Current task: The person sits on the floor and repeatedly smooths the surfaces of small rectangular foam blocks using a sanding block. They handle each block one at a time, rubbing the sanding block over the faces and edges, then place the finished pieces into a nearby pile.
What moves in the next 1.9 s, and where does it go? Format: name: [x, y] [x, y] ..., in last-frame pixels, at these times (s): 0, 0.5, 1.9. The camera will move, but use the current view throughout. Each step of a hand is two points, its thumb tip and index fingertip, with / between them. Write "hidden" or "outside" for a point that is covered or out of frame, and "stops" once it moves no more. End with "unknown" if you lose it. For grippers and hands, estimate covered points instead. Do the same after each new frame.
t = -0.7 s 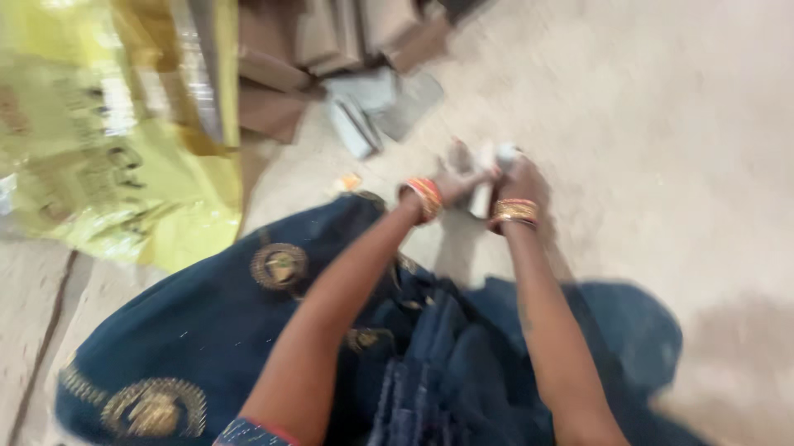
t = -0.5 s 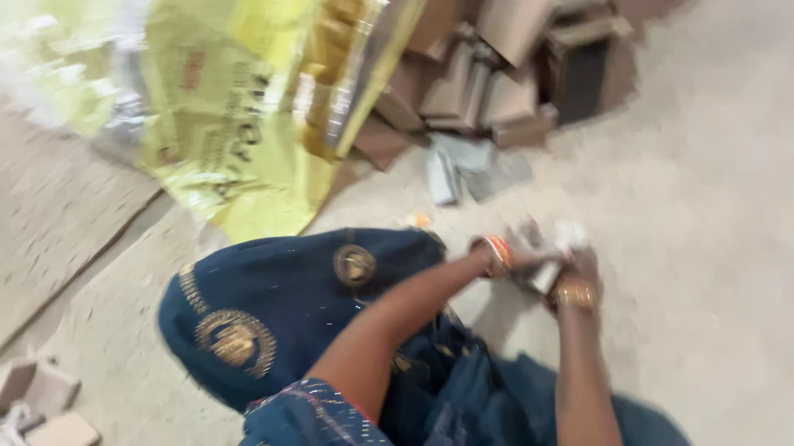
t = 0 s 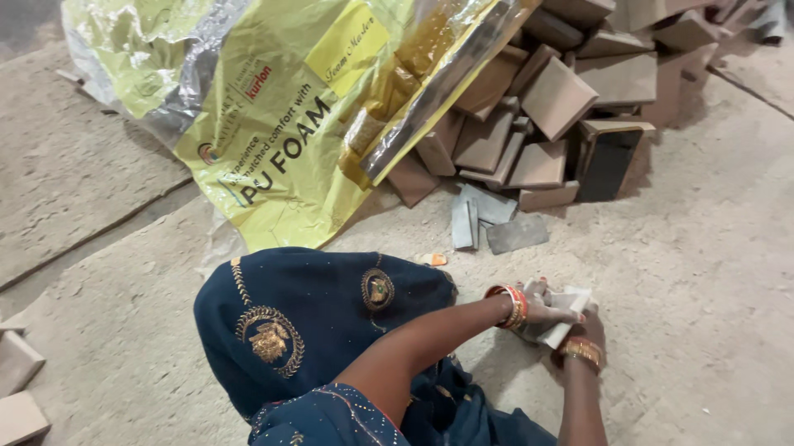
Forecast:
small beige rectangular block: [561, 317] [537, 325] [502, 296]
grey-blue sanding block: [591, 310] [513, 382] [497, 356]
left hand: [584, 324]/[542, 282] [552, 319]/[552, 294] [514, 291]/[501, 278]
right hand: [562, 314]/[570, 318] [524, 377]/[543, 359] [505, 339]/[524, 349]

